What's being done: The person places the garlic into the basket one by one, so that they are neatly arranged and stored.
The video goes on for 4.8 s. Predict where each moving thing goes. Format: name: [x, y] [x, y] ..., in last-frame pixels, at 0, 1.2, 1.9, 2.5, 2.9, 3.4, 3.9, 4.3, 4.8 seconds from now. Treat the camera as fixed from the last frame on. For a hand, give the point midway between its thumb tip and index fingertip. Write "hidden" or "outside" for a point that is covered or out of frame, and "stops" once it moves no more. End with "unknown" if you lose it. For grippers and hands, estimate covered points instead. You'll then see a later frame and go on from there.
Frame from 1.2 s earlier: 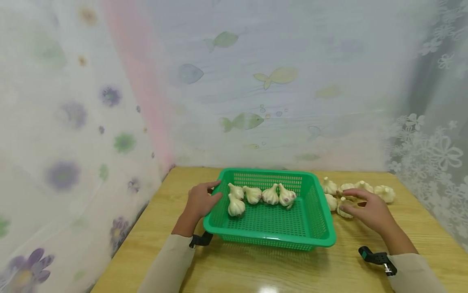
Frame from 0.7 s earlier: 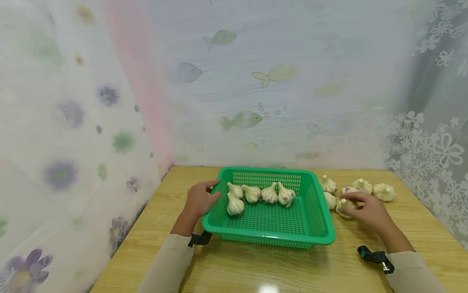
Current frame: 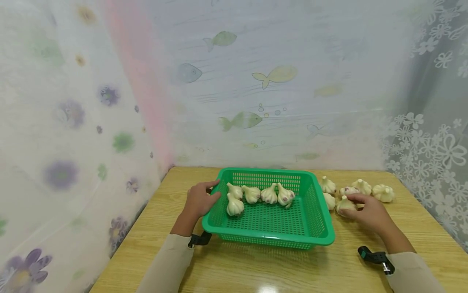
white garlic bulb: [345, 208] [338, 182] [296, 172] [269, 181] [258, 185] [255, 195] [253, 202] [251, 205] [251, 206]
right hand: [339, 203] [332, 179] [290, 171] [265, 179] [255, 182] [253, 196] [247, 197] stops

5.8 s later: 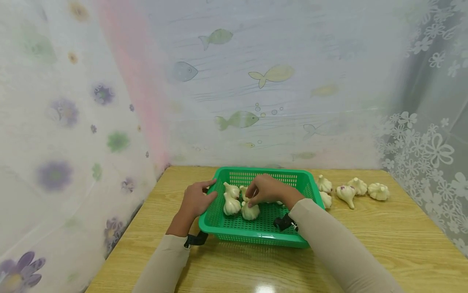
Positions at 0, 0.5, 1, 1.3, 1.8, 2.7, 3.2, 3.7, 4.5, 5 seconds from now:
white garlic bulb with purple marks: [346, 194] [346, 194] [346, 194] [346, 194] [346, 194] [346, 194] [346, 194] [346, 194] [352, 201] [350, 203]
right hand: [244, 202] [245, 199] [253, 193] [263, 185] [287, 186] [327, 180] [336, 186] [338, 195] [347, 194] [350, 193]

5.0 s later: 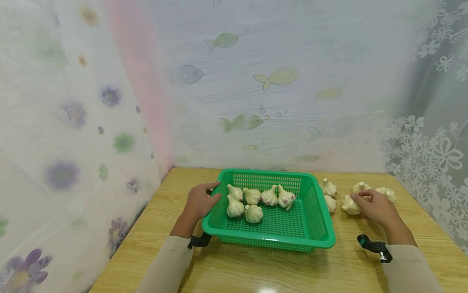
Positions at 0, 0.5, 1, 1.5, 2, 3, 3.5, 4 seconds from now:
white garlic bulb with purple marks: [351, 205] [352, 208] [348, 209] [341, 210] [341, 210] [343, 194] [337, 184] [322, 178]
right hand: [352, 195] [354, 195] [355, 202] [339, 207] [337, 209] [340, 193] [336, 182] [321, 179]

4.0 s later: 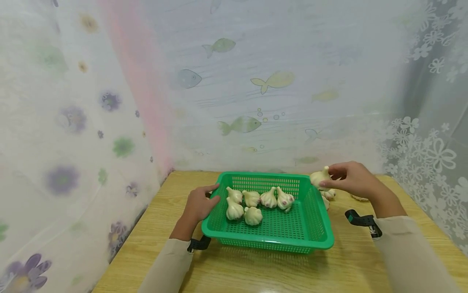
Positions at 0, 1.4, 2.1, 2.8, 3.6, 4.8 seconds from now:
white garlic bulb with purple marks: [320, 179] [279, 202] [275, 207] [273, 213] [272, 215] [271, 216]
right hand: [320, 180] [278, 204] [272, 207] [274, 208] [266, 211] [279, 192]

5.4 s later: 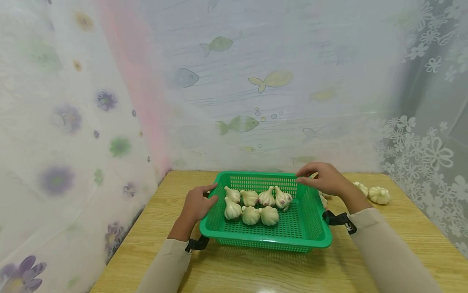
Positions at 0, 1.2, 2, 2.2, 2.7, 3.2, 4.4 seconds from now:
white garlic bulb: [324, 202] hidden [326, 205] [326, 205] [327, 205] [330, 209] [334, 202]
right hand: [295, 179] [315, 194] [313, 201] [314, 202] [321, 204] [327, 204] [334, 202]

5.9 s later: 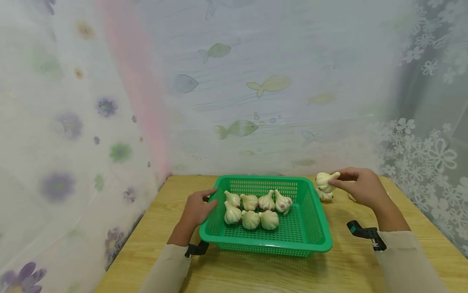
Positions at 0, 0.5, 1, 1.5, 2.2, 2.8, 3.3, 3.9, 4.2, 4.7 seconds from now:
white garlic bulb: [325, 181] [307, 187] [293, 197] [291, 208] [290, 216] stops
right hand: [328, 179] [304, 181] [290, 193] [285, 200] [283, 210] [285, 213] [286, 213] [289, 205] [294, 192] [315, 176]

